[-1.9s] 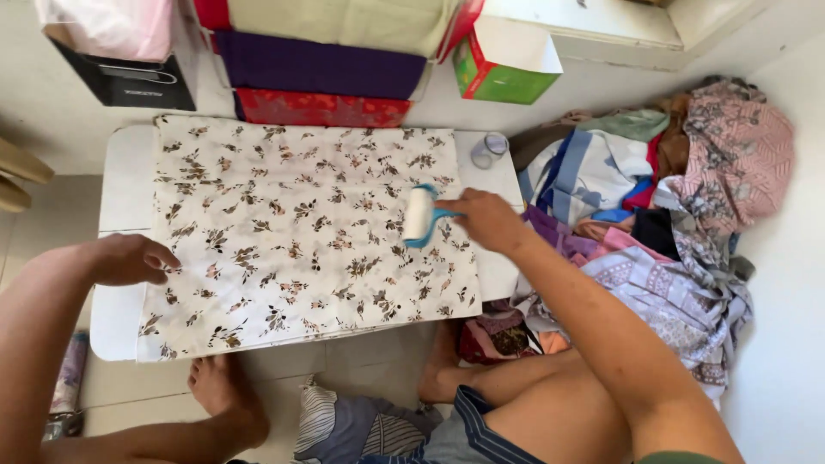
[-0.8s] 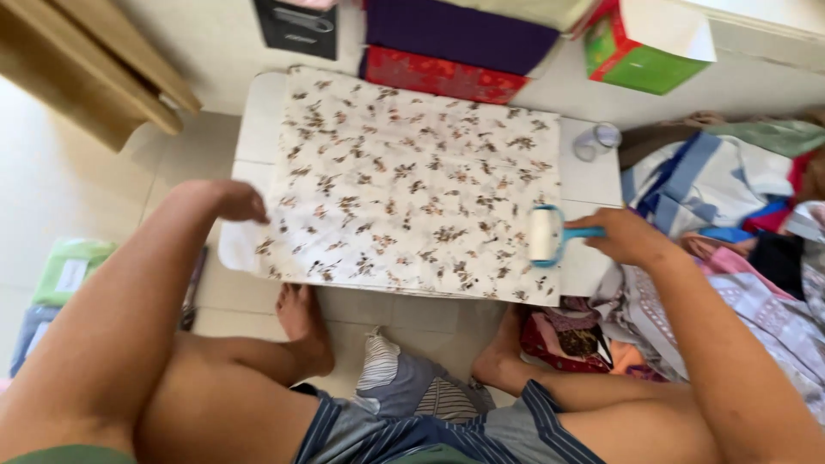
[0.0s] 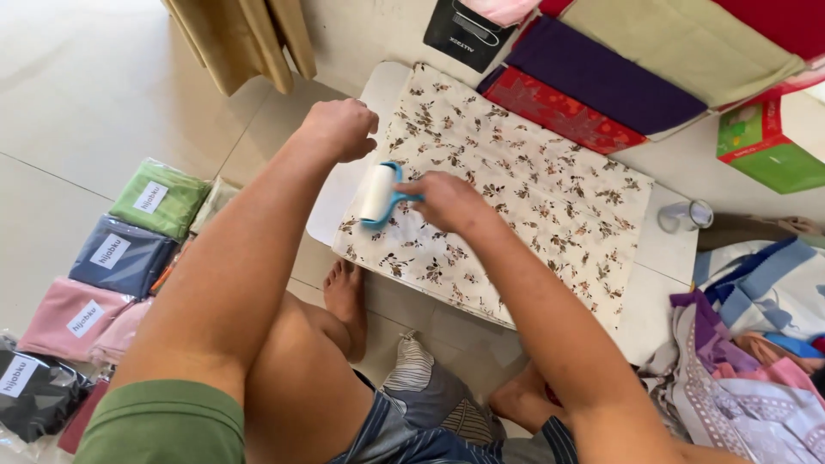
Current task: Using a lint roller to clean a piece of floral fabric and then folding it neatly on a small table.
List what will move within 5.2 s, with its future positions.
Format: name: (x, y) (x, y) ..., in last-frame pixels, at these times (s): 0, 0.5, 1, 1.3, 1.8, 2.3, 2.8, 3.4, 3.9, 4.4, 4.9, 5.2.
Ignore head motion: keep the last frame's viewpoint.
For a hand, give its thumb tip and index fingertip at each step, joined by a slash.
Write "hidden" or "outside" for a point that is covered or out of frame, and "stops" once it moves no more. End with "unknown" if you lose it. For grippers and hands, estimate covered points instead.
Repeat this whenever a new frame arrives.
blue lint roller: (389, 196) (370, 193) (504, 251) (629, 317) (621, 325) (616, 344) (431, 268) (449, 278) (622, 341) (393, 294) (342, 237) (395, 256)
left hand: (369, 144)/(371, 132) (369, 146)/(372, 134) (348, 213)/(368, 184) (343, 194)/(352, 183) (342, 193)/(343, 180) (353, 191)/(351, 176) (365, 176)/(368, 159) (359, 180)/(364, 165) (338, 193)/(343, 178) (357, 184)/(358, 165) (358, 178)/(362, 161) (353, 197)/(356, 187)
right hand: (421, 207)/(398, 191) (401, 210)/(381, 190) (538, 274)/(519, 251) (667, 340)/(643, 311) (659, 350)/(636, 323) (656, 371)/(631, 342) (462, 286)/(437, 265) (484, 297)/(463, 272) (661, 367)/(637, 339) (427, 307)/(410, 289) (371, 263)/(351, 236) (427, 280)/(411, 253)

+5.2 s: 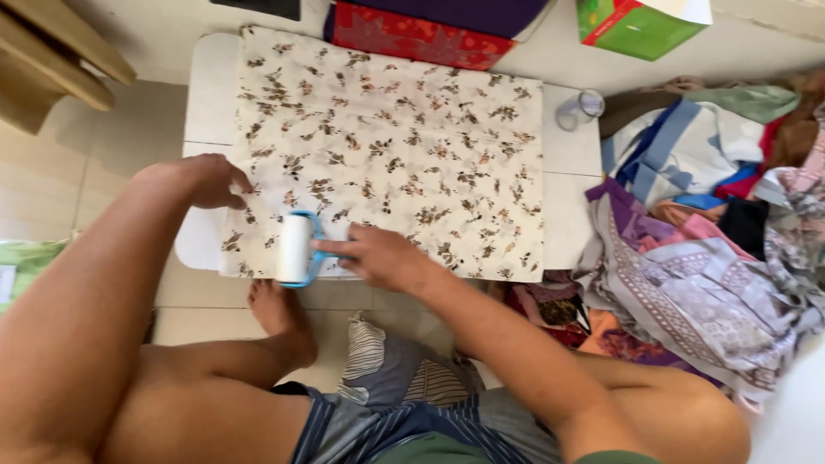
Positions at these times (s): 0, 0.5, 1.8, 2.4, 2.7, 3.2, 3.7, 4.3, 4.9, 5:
blue lint roller: (307, 250) (536, 251) outside (688, 29) stops
cream floral fabric: (384, 161) (384, 161) (384, 161) (384, 161) (384, 161) (384, 161) (397, 178) (412, 164) (395, 171) (391, 168)
left hand: (242, 205)/(245, 193) (238, 199)/(229, 195) (255, 189)/(252, 174) (286, 189)/(290, 126) (283, 217)/(286, 140) (286, 226)/(287, 160) (285, 274)/(317, 267) (292, 243)/(305, 236) (265, 274)/(286, 243) (257, 275)/(283, 244)
right hand: (345, 263)/(316, 242) (565, 271)/(559, 245) outside (504, 164)/(506, 121) (500, 198)/(507, 145) (496, 227)/(502, 182) (495, 276)/(482, 270) (529, 254)/(520, 249) (544, 287)/(525, 262) (548, 287)/(540, 261)

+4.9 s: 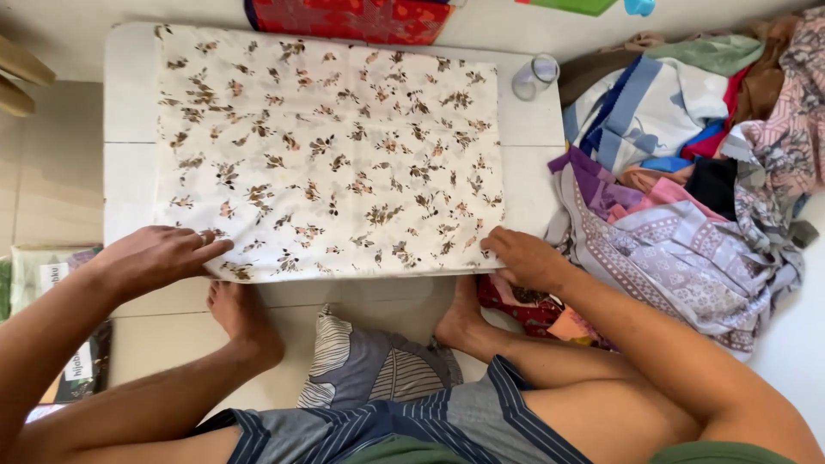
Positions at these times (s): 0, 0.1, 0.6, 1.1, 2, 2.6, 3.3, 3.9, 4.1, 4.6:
cream floral fabric: (331, 157) (327, 154) (338, 148) (343, 148) (336, 137) (342, 167) (337, 175) (340, 167) (336, 162) (335, 159)
left hand: (206, 275)/(226, 241) (198, 276)/(224, 241) (193, 271)/(191, 226) (182, 232)/(180, 221) (145, 180)/(155, 180) (166, 267)/(173, 264) (144, 143)/(142, 146) (159, 102)/(155, 100) (159, 96)/(158, 96) (172, 96)/(171, 61)
right hand: (504, 268)/(484, 243) (508, 267)/(499, 242) (514, 246)/(506, 230) (501, 252)/(509, 222) (522, 201)/(519, 196) (524, 267)/(519, 267) (529, 169)/(523, 165) (510, 129)/(508, 128) (506, 128)/(502, 127) (492, 134)/(484, 105)

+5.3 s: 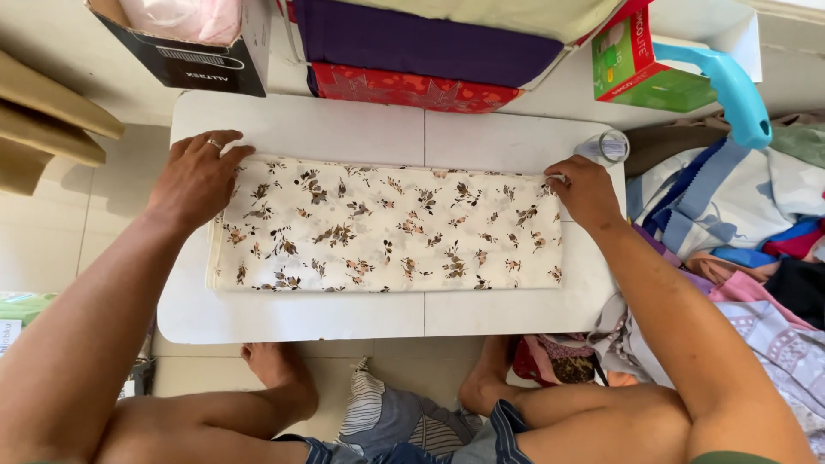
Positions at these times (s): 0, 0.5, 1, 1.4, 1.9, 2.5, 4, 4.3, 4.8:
cream floral fabric: (387, 227) (383, 229) (396, 245) (382, 267) (383, 254) (381, 258) (386, 261) (387, 264) (380, 273)
left hand: (231, 175)/(248, 145) (331, 187)/(347, 147) (354, 266)/(374, 261) (294, 385)/(308, 375) (307, 293)/(312, 275) (246, 261)/(245, 234) (223, 262)/(238, 253) (222, 277)/(238, 272) (219, 251)/(232, 248)
right hand: (552, 184)/(548, 177) (553, 209)/(544, 202) (538, 345)/(530, 353) (544, 384)/(537, 386) (522, 313)/(522, 307) (539, 254)/(532, 247) (554, 272)/(549, 270) (550, 288)/(545, 287) (541, 287)/(540, 284)

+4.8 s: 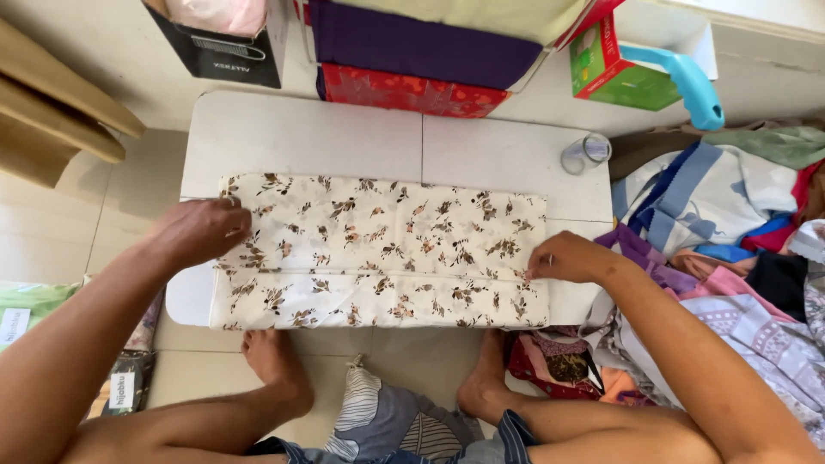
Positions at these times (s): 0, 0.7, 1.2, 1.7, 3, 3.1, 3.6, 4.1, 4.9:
cream floral fabric: (383, 254) (383, 248) (378, 222) (377, 217) (387, 194) (387, 191) (393, 175) (388, 185) (384, 251)
left hand: (237, 227)/(247, 227) (253, 174)/(261, 168) (270, 143)/(274, 120) (326, 194)/(312, 151) (260, 300)/(285, 289) (259, 295)/(276, 288) (272, 247)/(266, 226) (216, 272)/(213, 264) (229, 215)/(232, 206)
right hand: (531, 268)/(531, 266) (533, 187)/(530, 184) (498, 157)/(507, 121) (462, 200)/(473, 155) (513, 303)/(497, 290) (521, 296)/(509, 289) (549, 242)/(541, 235) (551, 287)/(545, 280) (560, 262)/(555, 257)

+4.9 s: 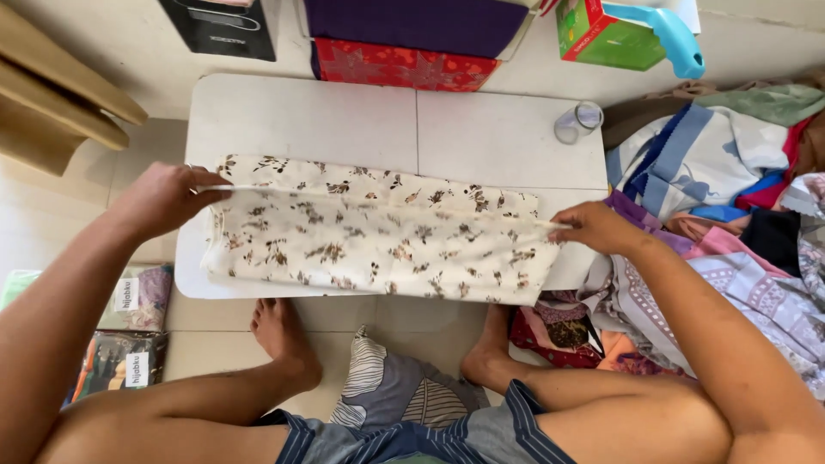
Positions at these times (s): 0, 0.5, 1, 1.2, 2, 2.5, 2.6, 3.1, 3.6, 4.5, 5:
cream floral fabric: (379, 232) (372, 231) (378, 231) (376, 237) (378, 236) (373, 234) (374, 227) (373, 209) (371, 198) (371, 198) (368, 208)
left hand: (224, 197)/(227, 189) (233, 160)/(221, 156) (229, 167)/(222, 162) (220, 171)/(220, 168) (221, 168)/(219, 167) (225, 168)/(240, 157) (224, 166)/(236, 157) (248, 161)/(261, 129) (322, 258)/(325, 196) (192, 169)/(174, 122) (268, 162)/(278, 137)
right hand: (555, 239)/(551, 235) (541, 215)/(539, 207) (535, 217)/(535, 208) (534, 217)/(535, 213) (534, 213)/(534, 209) (531, 208)/(528, 202) (533, 200)/(531, 195) (502, 162)/(513, 129) (448, 248)/(453, 183) (498, 187)/(502, 140) (507, 171)/(501, 154)

